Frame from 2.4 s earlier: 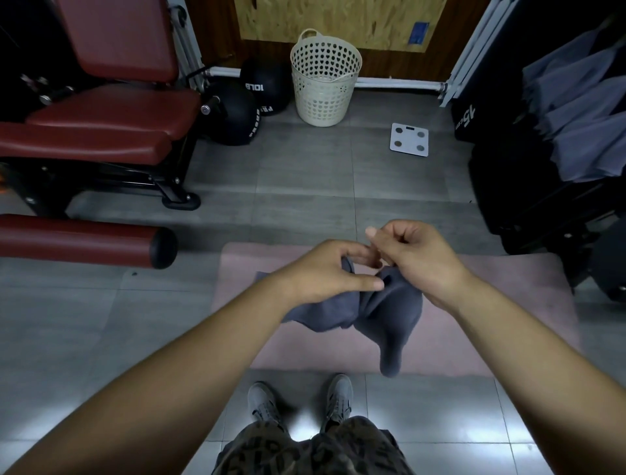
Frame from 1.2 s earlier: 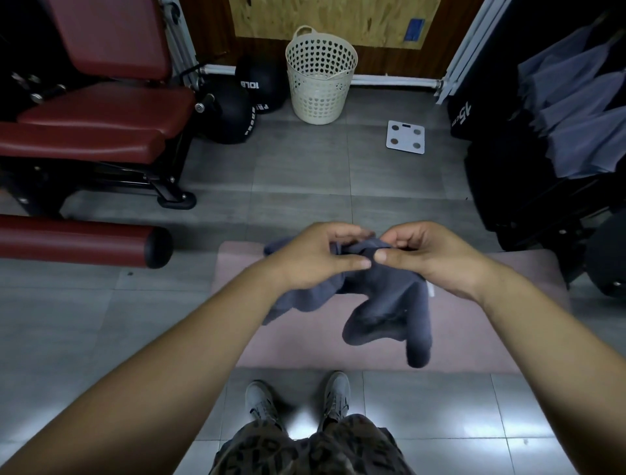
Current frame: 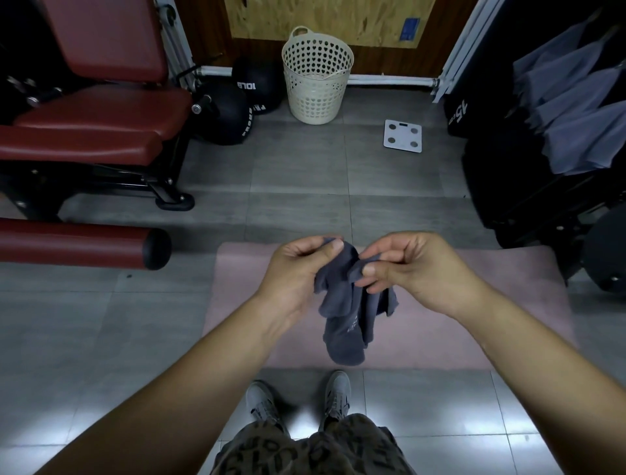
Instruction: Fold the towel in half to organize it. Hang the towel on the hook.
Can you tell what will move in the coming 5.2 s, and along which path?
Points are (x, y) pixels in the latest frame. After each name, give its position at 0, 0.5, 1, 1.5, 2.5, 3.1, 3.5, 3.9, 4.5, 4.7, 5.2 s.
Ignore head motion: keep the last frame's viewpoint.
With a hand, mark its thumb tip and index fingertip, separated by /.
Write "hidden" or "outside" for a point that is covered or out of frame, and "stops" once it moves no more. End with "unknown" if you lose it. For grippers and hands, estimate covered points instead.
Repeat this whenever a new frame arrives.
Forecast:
dark gray towel: (350, 299) (357, 289) (361, 302) (345, 277) (330, 253) (330, 295) (320, 267) (320, 258) (309, 263) (315, 257) (323, 263)
left hand: (341, 245)/(343, 245) (341, 256)/(355, 247) (337, 252)/(355, 244) (344, 225)/(354, 226) (232, 190)/(233, 188) (216, 200)/(221, 199) (197, 218)/(201, 216) (184, 220)/(190, 217) (173, 220)/(175, 216) (177, 222)/(179, 221) (196, 218)/(196, 227)
right hand: (365, 269)/(361, 259) (361, 249)/(361, 253) (349, 243)/(349, 244) (358, 241)/(366, 253) (428, 256)/(413, 250) (430, 318)/(450, 319) (443, 281)/(451, 283) (439, 238)/(448, 237) (444, 237)/(440, 231) (445, 228)/(441, 234) (447, 208)/(449, 228)

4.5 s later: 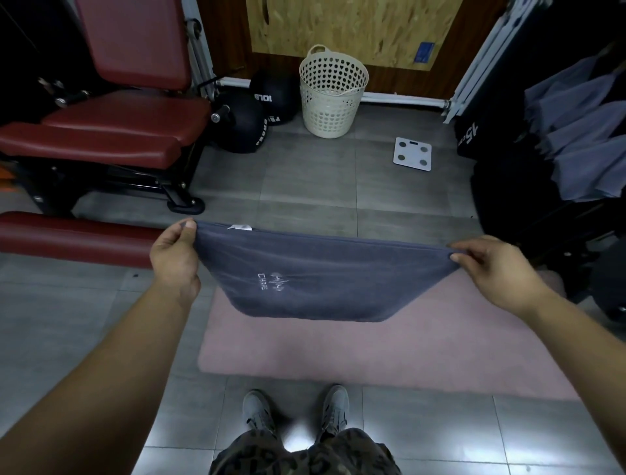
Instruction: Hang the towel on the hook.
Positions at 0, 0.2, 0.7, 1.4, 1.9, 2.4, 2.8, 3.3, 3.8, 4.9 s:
dark gray towel: (321, 274) (327, 268) (335, 275) (331, 300) (325, 305) (322, 269) (308, 269) (326, 265) (358, 284) (339, 309)
left hand: (193, 224)/(194, 221) (196, 226)/(198, 225) (214, 224)/(214, 233) (328, 270)/(332, 267) (330, 272)/(338, 266) (305, 227)/(313, 221) (259, 216)/(265, 211) (260, 217)/(264, 213) (299, 292)/(295, 258) (299, 307)/(314, 305)
right hand: (455, 257)/(451, 251) (456, 248)/(452, 254) (459, 229)/(461, 248) (342, 273)/(338, 272) (371, 273)/(362, 265) (362, 288)/(357, 276) (381, 279)/(379, 282) (393, 264)/(405, 260) (399, 243)/(403, 238) (411, 258)/(377, 270)

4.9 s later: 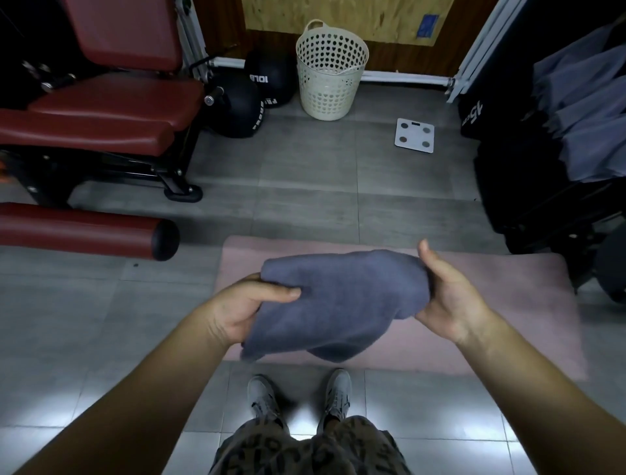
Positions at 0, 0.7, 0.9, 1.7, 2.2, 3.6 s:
dark gray towel: (340, 299) (383, 281) (428, 266) (554, 153) outside outside
left hand: (298, 299)/(314, 295) (342, 268)/(349, 263) (394, 233)/(368, 231) (535, 125)/(543, 122) (587, 20)/(571, 21) outside
right hand: (415, 244)/(380, 257) (446, 264)/(428, 263) (495, 255)/(479, 256) (602, 166)/(613, 155) outside outside

